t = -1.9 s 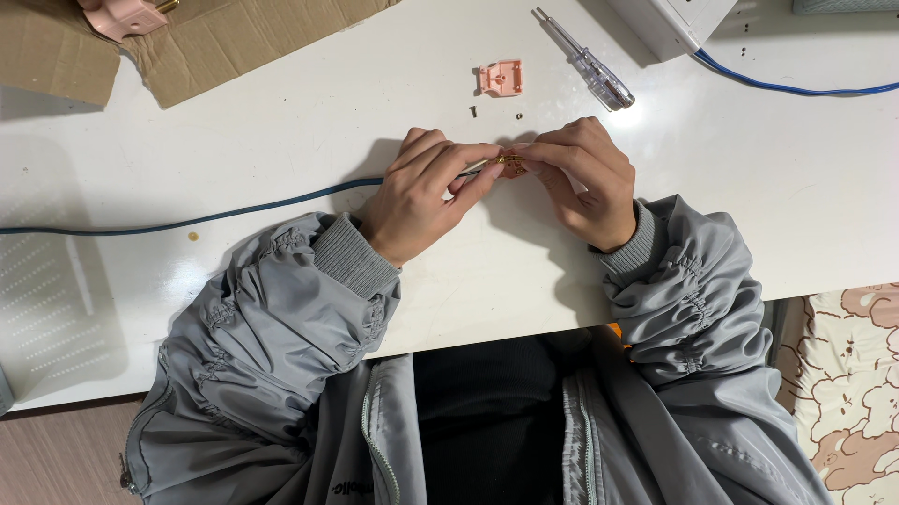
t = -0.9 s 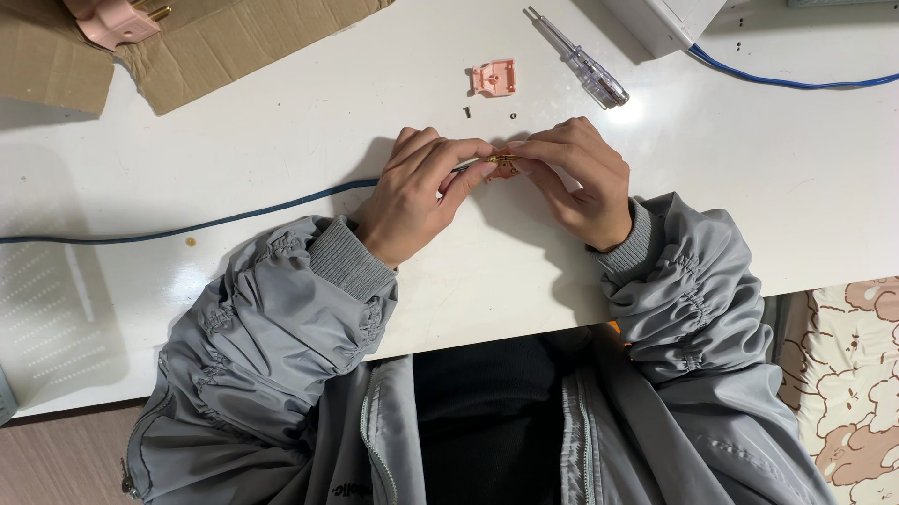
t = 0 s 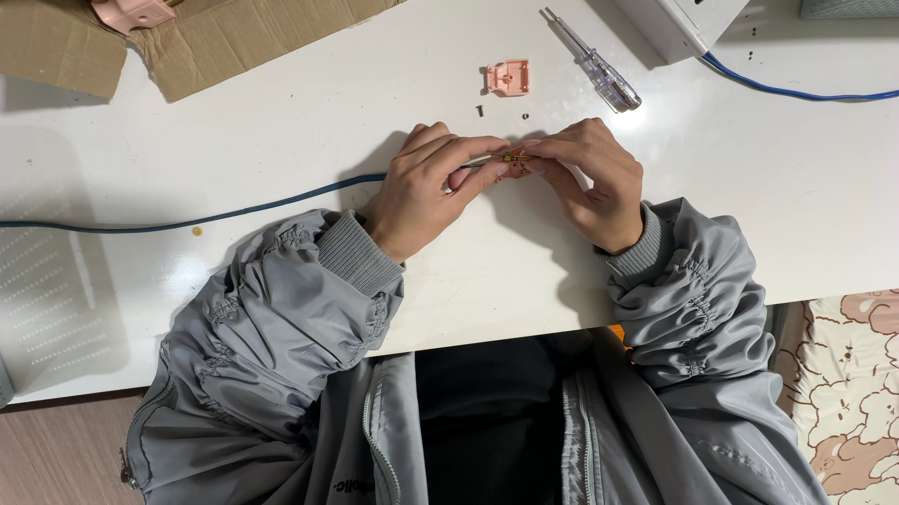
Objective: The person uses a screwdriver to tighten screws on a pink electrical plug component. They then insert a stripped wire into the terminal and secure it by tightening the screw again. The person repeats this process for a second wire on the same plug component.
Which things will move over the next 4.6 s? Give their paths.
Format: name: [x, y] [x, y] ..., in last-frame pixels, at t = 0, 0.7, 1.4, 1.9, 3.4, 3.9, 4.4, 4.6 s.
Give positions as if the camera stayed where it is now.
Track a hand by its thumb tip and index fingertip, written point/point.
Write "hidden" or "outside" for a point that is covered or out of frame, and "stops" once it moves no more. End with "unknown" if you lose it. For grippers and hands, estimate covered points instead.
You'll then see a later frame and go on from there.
clear-handled tester screwdriver: [593, 60] [593, 60] [593, 60] [593, 60] [589, 106] [565, 126] [558, 132] [557, 134]
right hand: [533, 158]/[527, 147] [527, 163]/[524, 140] [501, 154]/[505, 148] [505, 153]/[508, 146] [613, 99]/[616, 36] [589, 127]/[587, 72] [580, 133]/[575, 85] [584, 130]/[593, 70]

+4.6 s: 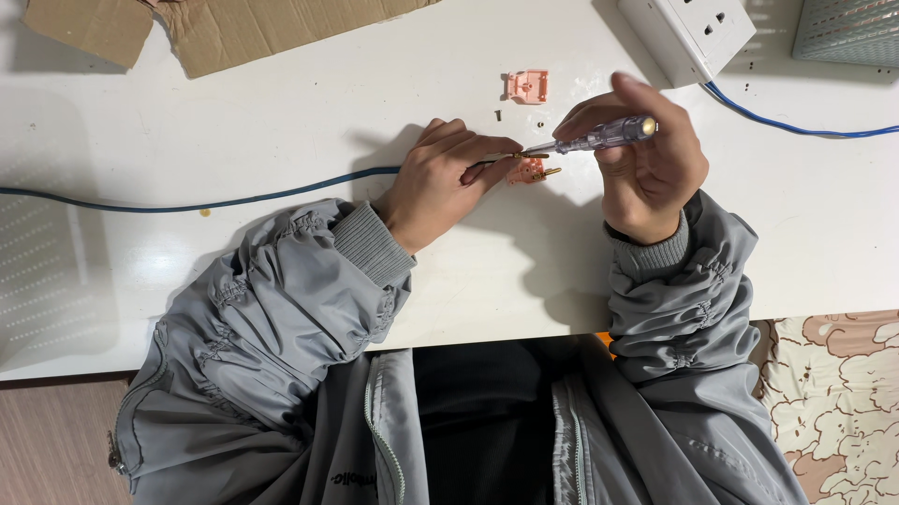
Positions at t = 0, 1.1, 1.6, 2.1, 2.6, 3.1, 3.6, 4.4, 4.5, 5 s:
clear-handled tester screwdriver: [590, 139] [580, 139] [581, 145] [577, 150] [575, 152] [574, 152] [580, 156] [581, 154] [585, 149] [595, 149]
right hand: [610, 139]/[625, 83] [616, 145]/[620, 112] [586, 146]/[627, 133] [588, 184]/[598, 138] [576, 158]/[604, 142] [577, 150]/[604, 140] [552, 149]/[604, 151] [567, 163]/[586, 137] [564, 153]/[596, 131] [562, 148]/[619, 136]

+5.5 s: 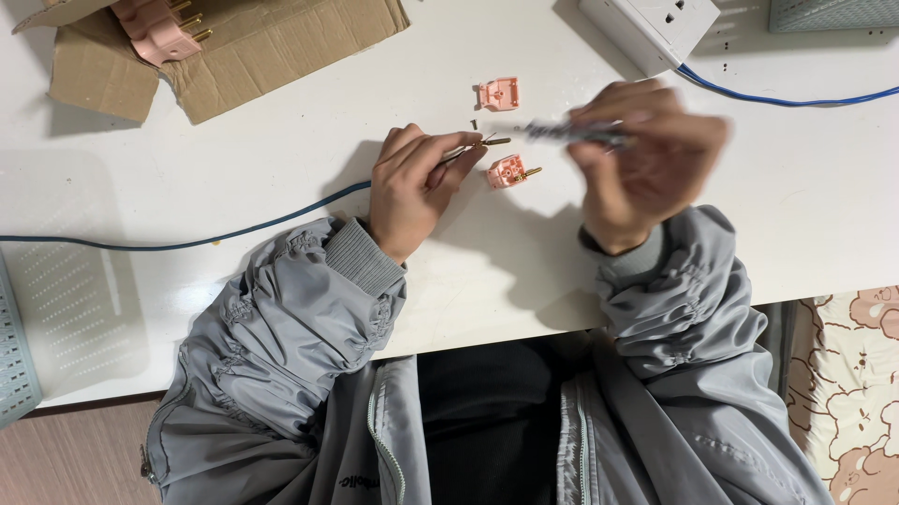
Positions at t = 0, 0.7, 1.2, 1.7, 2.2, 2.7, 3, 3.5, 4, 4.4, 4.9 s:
clear-handled tester screwdriver: [559, 133] [562, 65] [554, 65] stops
brass plug pin: [494, 142] [475, 115] [487, 144] [495, 134] [476, 123] [471, 118] [474, 118] [470, 113] [480, 152] stops
brass plug pin: [528, 174] [528, 174] [528, 174] [528, 174] [528, 174] [528, 174] [528, 174] [528, 174] [528, 173] [515, 171] [505, 164]
left hand: [477, 151]/[478, 141] [462, 135]/[462, 132] [462, 139]/[455, 142] [481, 162]/[485, 152] [472, 139]/[478, 150] [471, 140]/[477, 138] [474, 142]/[479, 138] [464, 134]/[463, 135] [512, 192]/[487, 148] [508, 182]/[495, 165] [493, 167]/[496, 164]
right hand: [577, 133]/[645, 130] [581, 81]/[589, 69] [537, 168]/[535, 156] [502, 133]/[501, 127] [498, 170]/[504, 135] [494, 161]/[501, 161] [502, 152]/[503, 151] [536, 169]/[536, 158] [534, 172]/[525, 159] [515, 173]/[511, 164] [512, 166]/[508, 160]

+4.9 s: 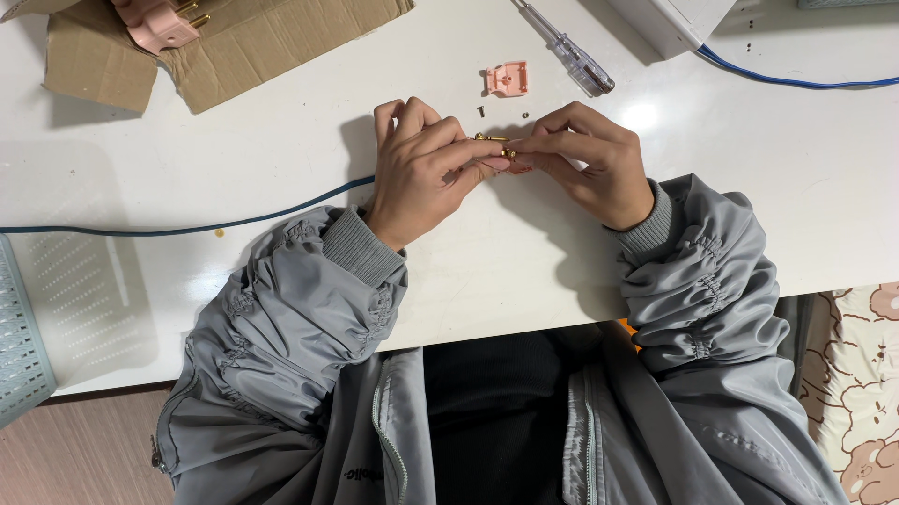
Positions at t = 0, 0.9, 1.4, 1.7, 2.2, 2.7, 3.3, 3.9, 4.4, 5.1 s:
left hand: [500, 156]/[502, 154] [499, 153]/[501, 148] [498, 154]/[498, 150] [494, 152]/[500, 150] [499, 154]/[492, 154] [486, 142]/[479, 151] [494, 146]/[481, 156] [491, 149]/[490, 148] [480, 147]/[486, 130] [481, 147]/[486, 134]

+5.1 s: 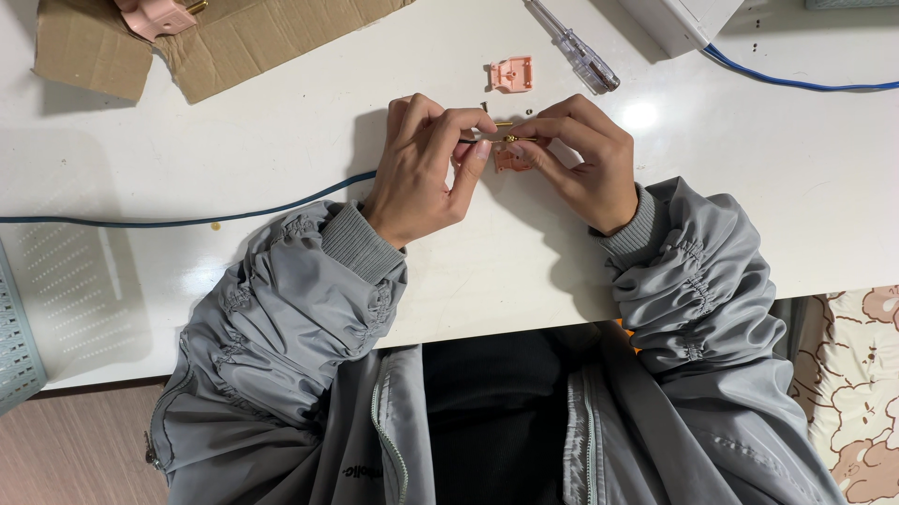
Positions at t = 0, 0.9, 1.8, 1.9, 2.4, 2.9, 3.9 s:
right hand: [515, 143]/[517, 130] [506, 148]/[509, 130] [505, 142]/[505, 132] [506, 142]/[504, 132] [515, 137]/[500, 124] [514, 139]/[504, 125] [521, 143]/[518, 137]

